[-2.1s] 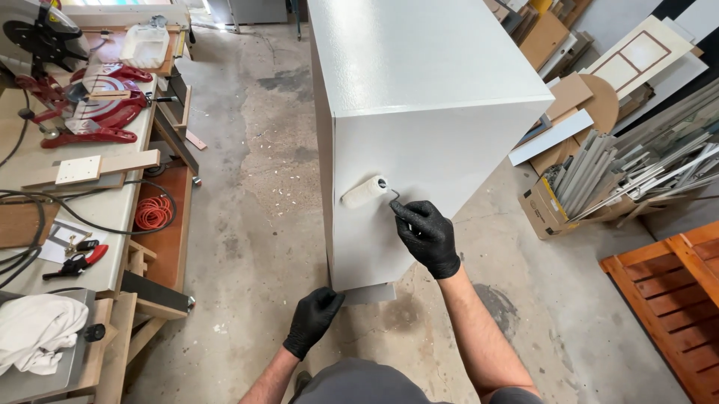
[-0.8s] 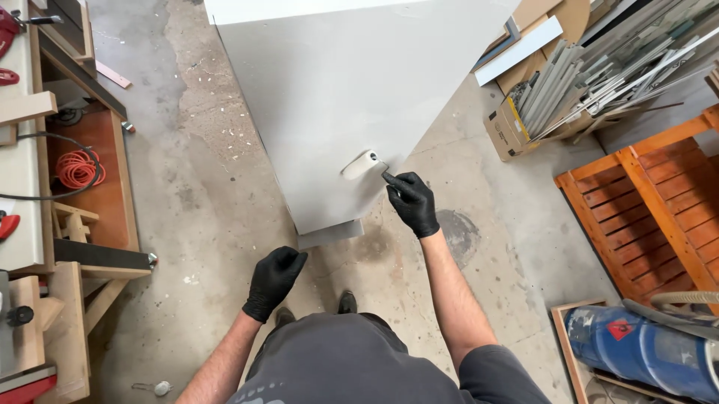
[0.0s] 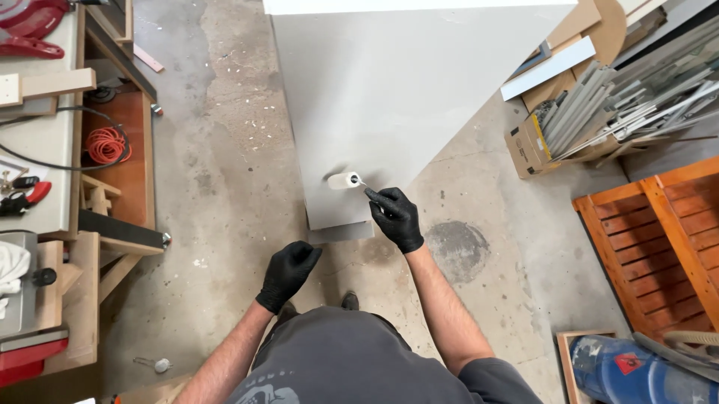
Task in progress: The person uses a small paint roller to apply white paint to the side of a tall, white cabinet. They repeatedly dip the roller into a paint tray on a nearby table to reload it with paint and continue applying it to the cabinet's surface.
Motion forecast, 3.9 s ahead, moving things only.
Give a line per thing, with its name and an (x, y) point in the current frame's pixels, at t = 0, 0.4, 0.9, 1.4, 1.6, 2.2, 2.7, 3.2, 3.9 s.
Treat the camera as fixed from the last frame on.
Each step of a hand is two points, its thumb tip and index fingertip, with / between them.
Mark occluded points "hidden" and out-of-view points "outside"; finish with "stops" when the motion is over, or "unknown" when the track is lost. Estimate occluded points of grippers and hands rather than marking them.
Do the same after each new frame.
small white paint roller: (349, 181) (334, 175) (376, 180) (437, 158) (434, 158) (437, 170) (481, 82) (468, 96) (530, 28)
left hand: (319, 251)/(311, 256) (305, 252)/(298, 254) (317, 252)/(310, 256) (335, 248)/(327, 252) (338, 250)/(331, 254) (336, 253)/(328, 256) (327, 248)/(317, 258) stops
right hand: (374, 200)/(370, 192) (362, 196)/(353, 188) (397, 203)/(395, 193) (461, 180)/(458, 174) (460, 177)/(456, 172) (445, 200)/(448, 191) (466, 135)/(481, 119) (454, 146)/(468, 130) (501, 102)/(523, 80)

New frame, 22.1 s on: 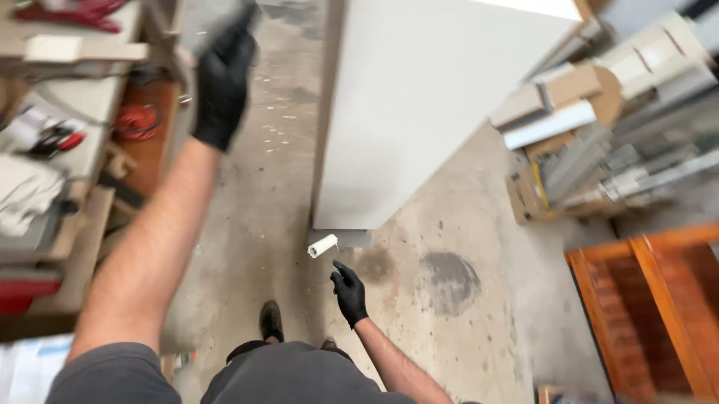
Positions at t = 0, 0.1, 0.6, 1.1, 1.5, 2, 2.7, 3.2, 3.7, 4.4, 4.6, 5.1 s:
small white paint roller: (324, 246) (310, 260) (170, 349) outside outside outside outside outside (291, 303) (419, 230) (442, 209) (457, 180)
left hand: (248, 87)/(253, 65) (252, 177)/(254, 164) outside outside outside outside outside outside outside (311, 300)/(312, 310) (318, 290)/(317, 302) (340, 282)/(341, 292)
right hand: (332, 272)/(332, 261) (324, 285)/(322, 273) (211, 353)/(202, 348) outside outside outside outside outside (311, 333)/(308, 324) (432, 259)/(434, 250) (452, 240)/(454, 230) (474, 208)/(475, 201)

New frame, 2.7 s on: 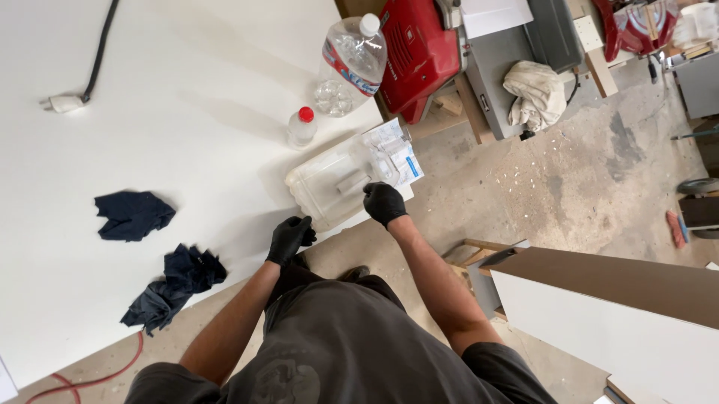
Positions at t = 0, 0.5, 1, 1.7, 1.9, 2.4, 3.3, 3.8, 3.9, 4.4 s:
small white paint roller: (352, 182) (341, 173) (549, 337) outside outside outside (632, 391) (634, 375) (640, 385) (615, 372)
left hand: (316, 216)/(313, 226) (298, 211)/(298, 227) (423, 262)/(413, 277) (536, 341)/(524, 344) (549, 345)/(536, 347) (558, 358)/(546, 360) (551, 362)/(540, 364) stops
right hand: (368, 193)/(364, 189) (356, 201)/(359, 194) (536, 365)/(532, 354) outside outside outside outside (623, 396)/(633, 396) (625, 400)/(635, 400) (607, 392)/(616, 392)

